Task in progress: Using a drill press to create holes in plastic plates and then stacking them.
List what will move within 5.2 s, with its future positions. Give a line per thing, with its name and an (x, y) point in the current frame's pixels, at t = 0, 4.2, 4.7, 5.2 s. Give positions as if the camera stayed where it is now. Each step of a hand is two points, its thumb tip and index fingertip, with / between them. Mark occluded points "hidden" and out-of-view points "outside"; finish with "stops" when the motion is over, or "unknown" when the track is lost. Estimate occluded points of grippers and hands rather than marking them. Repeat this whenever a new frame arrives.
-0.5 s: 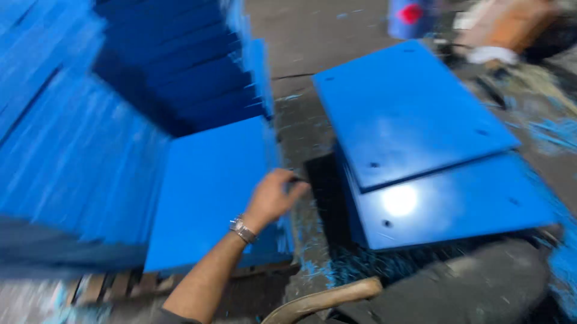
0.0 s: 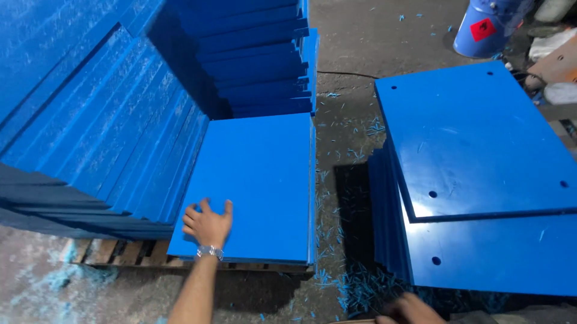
blue plastic plate: (251, 186) outside outside outside
left hand: (228, 201)/(206, 200) outside outside outside

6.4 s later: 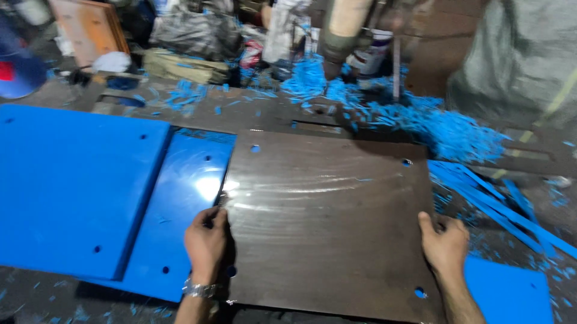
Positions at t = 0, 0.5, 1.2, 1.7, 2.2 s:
brown metal template with corner holes: (326, 223) (324, 226) (330, 221) (340, 228) (304, 242)
left hand: (224, 214)/(216, 213) (224, 214)/(214, 212) (192, 188)/(191, 205) (231, 223)/(222, 242) (203, 284)/(202, 295)
right hand: (424, 219)/(438, 226) (417, 223)/(431, 228) (437, 233)/(453, 230) (455, 297)/(453, 302) (424, 254)/(423, 260)

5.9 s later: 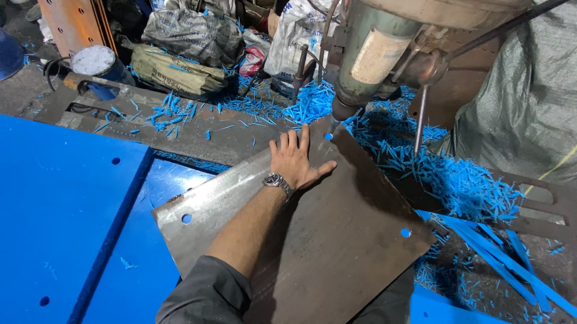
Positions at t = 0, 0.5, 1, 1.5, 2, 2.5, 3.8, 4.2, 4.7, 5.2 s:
drill press feed handle: (427, 86) (453, 115) (428, 123) (433, 128) (446, 114) (434, 114) (419, 106) (416, 106) (414, 105) (414, 100)

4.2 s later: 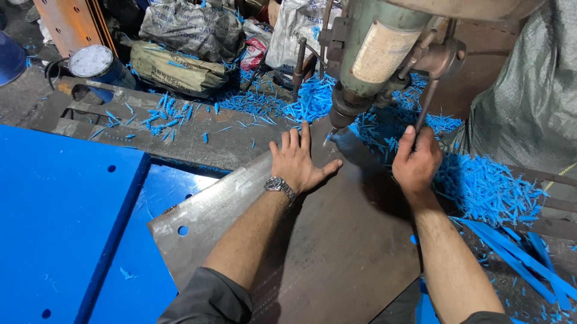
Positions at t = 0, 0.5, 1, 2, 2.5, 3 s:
brown metal template with corner holes: (299, 234) (300, 235) (300, 230) (303, 220) (306, 206) (308, 194)
drill press feed handle: (427, 101) (424, 98) (424, 90) (425, 89) hidden hidden
left hand: (340, 163)/(304, 124) (339, 160)/(303, 122) (339, 160)/(301, 119) (340, 160)/(302, 119) (340, 157)/(302, 117) (344, 148)/(303, 113)
right hand: (409, 130)/(411, 138) (407, 115)/(405, 129) (404, 107)/(400, 120) (401, 87)/(402, 86) (417, 91)/(419, 79) (393, 72)/(395, 61)

